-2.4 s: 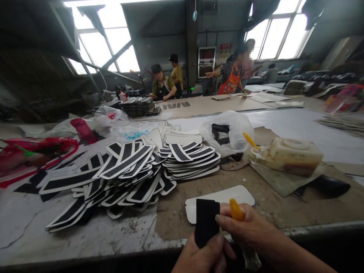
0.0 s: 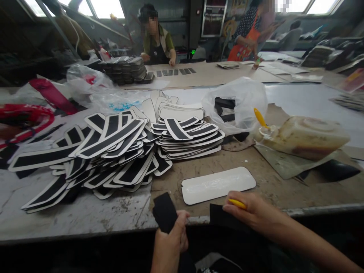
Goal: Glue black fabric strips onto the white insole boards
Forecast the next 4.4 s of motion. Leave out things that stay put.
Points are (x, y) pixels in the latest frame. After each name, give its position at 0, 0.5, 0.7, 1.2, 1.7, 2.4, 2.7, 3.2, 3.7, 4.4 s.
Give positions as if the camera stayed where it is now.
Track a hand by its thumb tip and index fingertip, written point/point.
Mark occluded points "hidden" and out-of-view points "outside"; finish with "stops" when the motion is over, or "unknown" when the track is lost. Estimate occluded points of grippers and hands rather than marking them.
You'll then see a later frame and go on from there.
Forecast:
yellow-handled glue brush: (239, 205) (200, 176) (198, 176) (197, 178) (195, 179) (262, 172) (253, 171) (249, 172) stops
black fabric strip: (233, 221) (220, 197) (219, 197) (221, 199) (220, 198) (219, 185) (215, 184) stops
bunch of black fabric strips: (166, 215) (170, 187) (170, 186) (171, 185) (175, 183) (176, 181) stops
left hand: (188, 209)/(188, 215) (184, 189)/(180, 195) (184, 189)/(178, 199) (184, 189)/(179, 199) (188, 187)/(182, 199) (187, 188)/(181, 203) stops
right hand: (221, 205)/(232, 216) (194, 183)/(200, 187) (192, 183)/(198, 187) (193, 183)/(198, 186) (193, 183)/(197, 185) (253, 178)/(258, 184) (248, 176)/(251, 181) (244, 177)/(249, 180) stops

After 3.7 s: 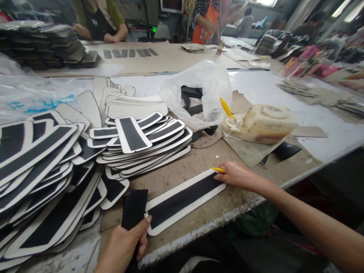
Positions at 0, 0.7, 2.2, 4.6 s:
yellow-handled glue brush: (220, 171) (221, 169) (254, 192) (262, 200)
black fabric strip: (184, 198) (185, 199) (191, 217) (192, 223)
bunch of black fabric strips: (134, 210) (133, 211) (102, 247) (113, 244)
white insole board: (184, 199) (185, 201) (189, 235) (195, 241)
left hand: (153, 212)/(143, 242) (152, 214)/(143, 243) (135, 241)/(134, 234) (141, 240)/(137, 231)
right hand: (216, 177)/(221, 178) (216, 176)/(223, 177) (229, 191)/(242, 194) (237, 193)/(242, 199)

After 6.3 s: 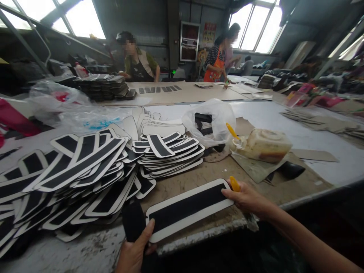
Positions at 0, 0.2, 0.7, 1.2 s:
yellow-handled glue brush: (239, 193) (240, 193) (243, 190) (229, 174)
black fabric strip: (189, 207) (189, 208) (195, 206) (87, 166)
bunch of black fabric strips: (134, 221) (133, 222) (133, 224) (21, 255)
white insole board: (189, 209) (189, 209) (197, 207) (89, 167)
left hand: (157, 217)/(149, 220) (155, 219)/(150, 223) (152, 221)/(150, 221) (45, 205)/(41, 218)
right hand: (220, 190)/(223, 195) (222, 190)/(227, 196) (224, 190)/(234, 200) (213, 171)/(211, 177)

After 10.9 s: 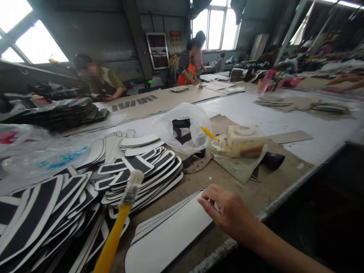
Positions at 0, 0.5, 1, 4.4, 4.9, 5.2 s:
yellow-handled glue brush: hidden hidden (155, 235) (227, 134) (196, 187) (155, 257)
white insole board: (172, 236) (175, 230) (175, 228) hidden (169, 239) (167, 242)
right hand: (203, 193)/(205, 198) (218, 183)/(208, 179) (212, 211)/(200, 200) (228, 130)/(229, 135) unknown

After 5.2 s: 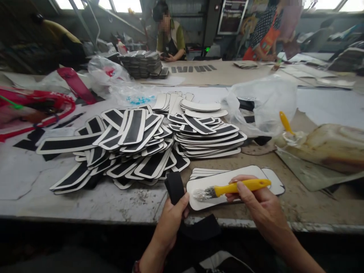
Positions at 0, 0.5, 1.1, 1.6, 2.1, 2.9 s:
yellow-handled glue brush: (232, 189) (296, 183) (250, 190) (320, 186) (303, 205) (269, 244)
bunch of black fabric strips: (175, 189) (176, 188) (175, 188) (177, 185) (174, 204) (210, 227)
left hand: (190, 191)/(189, 201) (194, 191)/(189, 193) (193, 192)/(188, 201) (195, 189)/(190, 195) (189, 204)/(200, 214) (237, 233)/(240, 240)
right hand: (241, 184)/(235, 180) (295, 182)/(293, 179) (256, 192)/(250, 186) (317, 188)/(309, 180) unknown

